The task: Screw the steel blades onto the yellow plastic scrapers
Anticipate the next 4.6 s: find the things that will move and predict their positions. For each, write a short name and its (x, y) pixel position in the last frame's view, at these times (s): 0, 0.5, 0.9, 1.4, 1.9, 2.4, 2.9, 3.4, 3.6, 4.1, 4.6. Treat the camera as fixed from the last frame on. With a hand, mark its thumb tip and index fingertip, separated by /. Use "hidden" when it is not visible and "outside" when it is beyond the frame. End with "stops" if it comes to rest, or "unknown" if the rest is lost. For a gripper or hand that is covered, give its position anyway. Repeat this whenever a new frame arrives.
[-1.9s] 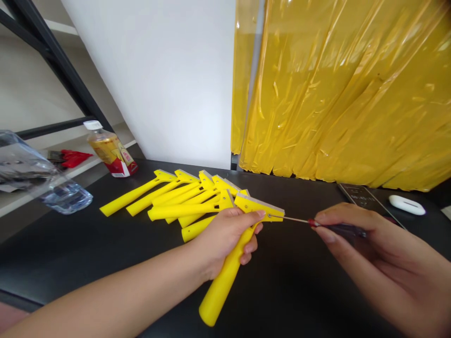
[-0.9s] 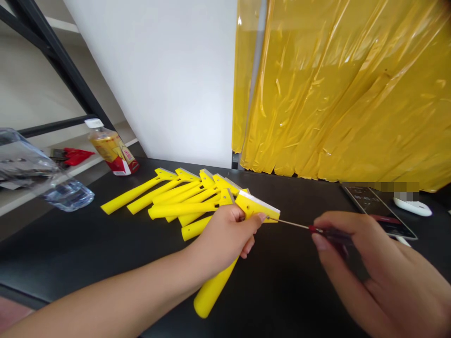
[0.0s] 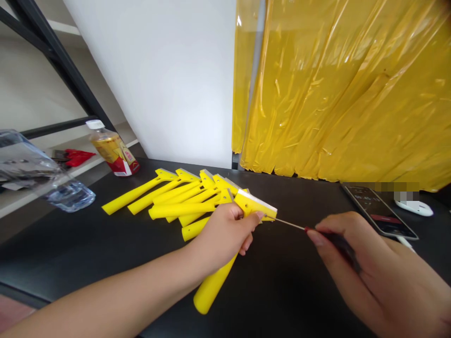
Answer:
yellow plastic scraper with steel blade: (227, 263) (227, 262) (227, 262) (226, 264) (231, 238) (230, 223) (236, 226) (248, 240) (253, 245) (264, 259) (263, 261)
small screwdriver with dark blue and red handle: (313, 232) (311, 227) (311, 231) (311, 227) (304, 222) (295, 215) (277, 228) (301, 215) (319, 205) (315, 221) (322, 212)
small silver screw: (266, 216) (265, 215) (265, 215) (264, 214) (261, 203) (258, 192) (268, 195) (290, 202) (298, 221) (309, 263) (311, 255)
left hand: (263, 213)/(252, 230) (262, 211)/(251, 229) (263, 212)/(250, 231) (262, 211)/(249, 232) (262, 208)/(248, 225) (254, 187)/(251, 207) (255, 187)/(258, 206) (273, 206)/(279, 228) (283, 220)/(284, 230) (295, 251)/(286, 262) (284, 233)/(298, 258)
right hand: (313, 243)/(315, 226) (311, 242)/(313, 228) (310, 239)/(313, 228) (311, 233)/(315, 231) (305, 228)/(312, 243) (293, 220)/(291, 224) (276, 226)/(273, 226) (275, 226)/(279, 238) (289, 215)/(287, 226) (288, 220)/(279, 233) (294, 211)/(291, 225)

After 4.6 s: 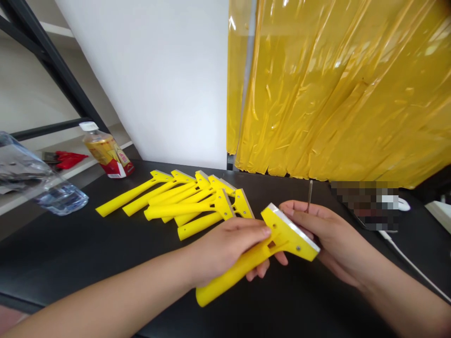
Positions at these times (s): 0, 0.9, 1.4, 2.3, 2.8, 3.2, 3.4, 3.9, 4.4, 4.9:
yellow plastic scraper with steel blade: (255, 255) (246, 247) (245, 250) (244, 254) stops
small screwdriver with dark blue and red handle: (309, 207) (289, 211) (281, 213) (322, 206) (312, 225) (303, 226) (303, 222) (301, 225) (308, 222) (307, 219)
small silver screw: (298, 248) (287, 221) (280, 220) (271, 218) (273, 220) (272, 222) stops
left hand: (274, 228)/(286, 251) (292, 247)/(273, 249) unknown

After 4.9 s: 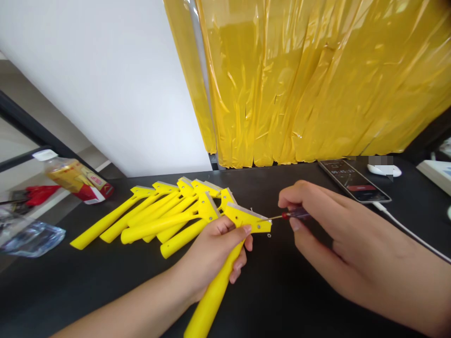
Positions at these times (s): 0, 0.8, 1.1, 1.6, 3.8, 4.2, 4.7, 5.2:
yellow plastic scraper with steel blade: (227, 266) (225, 268) (226, 268) (225, 270) (227, 273) (221, 265) (238, 247) (228, 268)
small screwdriver with dark blue and red handle: (288, 216) (286, 222) (289, 222) (292, 224) hidden (285, 236) (288, 229) (293, 219)
left hand: (253, 225)/(247, 243) (254, 226)/(247, 241) (254, 225)/(247, 240) (255, 224)/(249, 244) (256, 234)/(250, 253) (243, 218)/(242, 236) (245, 250)/(254, 232) (264, 240)/(258, 240)

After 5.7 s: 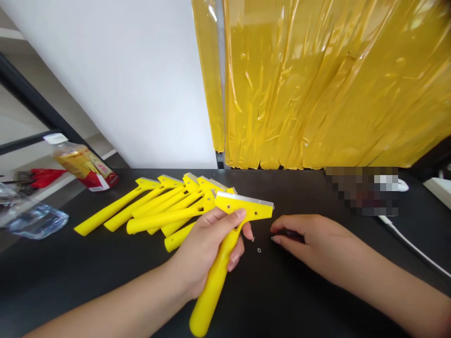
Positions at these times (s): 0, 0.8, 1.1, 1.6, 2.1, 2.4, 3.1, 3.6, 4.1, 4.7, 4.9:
yellow plastic scraper with steel blade: (224, 255) (229, 269) (226, 262) (226, 265) (225, 265) (214, 257) (215, 259) (216, 258) (215, 258) (220, 268) (220, 269)
small screwdriver with dark blue and red handle: (290, 234) (299, 219) (298, 216) (297, 222) (293, 219) (318, 201) (276, 236) (279, 235) (292, 233) (315, 227) (313, 228)
small silver screw: hidden hidden hidden hidden hidden (248, 240) (248, 240) (248, 240) (251, 238) (255, 227) (254, 228)
left hand: (245, 208)/(249, 237) (254, 223)/(256, 252) (251, 217)/(254, 242) (255, 220)/(249, 243) (256, 220)/(246, 252) (244, 205)/(234, 239) (246, 210)/(236, 237) (245, 210)/(234, 233) (246, 211)/(235, 231) (257, 224)/(241, 248) (258, 225)/(242, 250)
right hand: (280, 234)/(274, 237) (276, 230)/(281, 237) (283, 219)/(295, 240) (281, 223)/(288, 243) (281, 219)/(287, 239) (295, 208)/(287, 207) (274, 240)/(271, 244) (278, 236)/(276, 241) (291, 236)/(289, 239) (317, 233)/(311, 225) (317, 237)/(308, 227)

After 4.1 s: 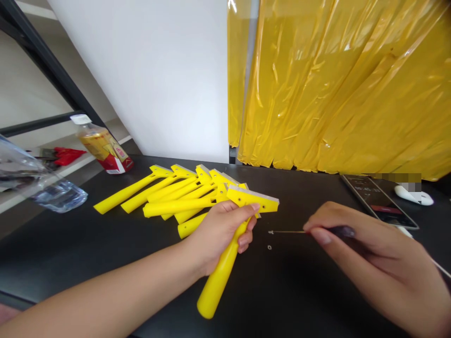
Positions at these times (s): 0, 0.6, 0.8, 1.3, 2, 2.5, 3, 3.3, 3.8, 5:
yellow plastic scraper with steel blade: (230, 248) (235, 258) (235, 259) (235, 258) (225, 245) (222, 240) (222, 239) (222, 240) (222, 240) (220, 218)
small screwdriver with dark blue and red handle: (313, 232) (341, 228) (338, 229) (337, 230) (317, 234) (311, 230) (308, 229) (308, 229) (306, 233) (279, 241)
small silver screw: (271, 232) (276, 221) (275, 222) (276, 223) (263, 209) (261, 206) (260, 206) (261, 206) (260, 206) (252, 179)
left hand: (264, 205)/(250, 224) (274, 220)/(257, 241) (275, 220)/(258, 243) (274, 220)/(257, 240) (259, 208)/(245, 246) (256, 203)/(240, 237) (256, 204)/(240, 236) (256, 205)/(240, 236) (258, 205)/(239, 236) (232, 173)/(237, 192)
right hand: (312, 235)/(309, 238) (342, 235)/(337, 225) (341, 238)/(335, 227) (338, 237)/(332, 231) (314, 254)/(313, 242) (311, 241)/(314, 238) (310, 240)/(311, 232) (308, 239)/(309, 232) (303, 242)/(307, 239) (279, 250)/(271, 249)

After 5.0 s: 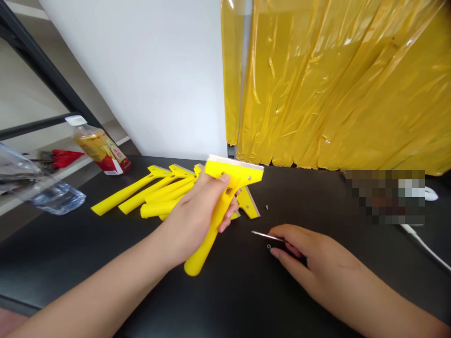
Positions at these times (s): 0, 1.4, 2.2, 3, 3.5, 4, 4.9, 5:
yellow plastic scraper with steel blade: (216, 218) (255, 266) (257, 264) (250, 254) (228, 225) stops
small screwdriver with dark blue and red handle: (279, 240) (303, 221) (302, 221) (305, 212) (310, 198) (299, 193) (301, 198) (303, 198)
small silver screw: (249, 177) (302, 270) (307, 275) (300, 252) (265, 191) (263, 189) (267, 193) (266, 194)
left hand: (228, 172)/(234, 192) (291, 242)/(282, 244) (286, 237)/(279, 240) (278, 222)/(271, 229) (244, 184)/(240, 191) (242, 183)/(241, 189) (245, 186)/(244, 195) (246, 187)/(243, 195)
right hand: (278, 250)/(271, 248) (291, 227)/(281, 248) (290, 227)/(288, 246) (299, 216)/(284, 231) (305, 204)/(307, 198) (303, 187)/(301, 190) (303, 189)/(303, 194) (305, 190)/(305, 194)

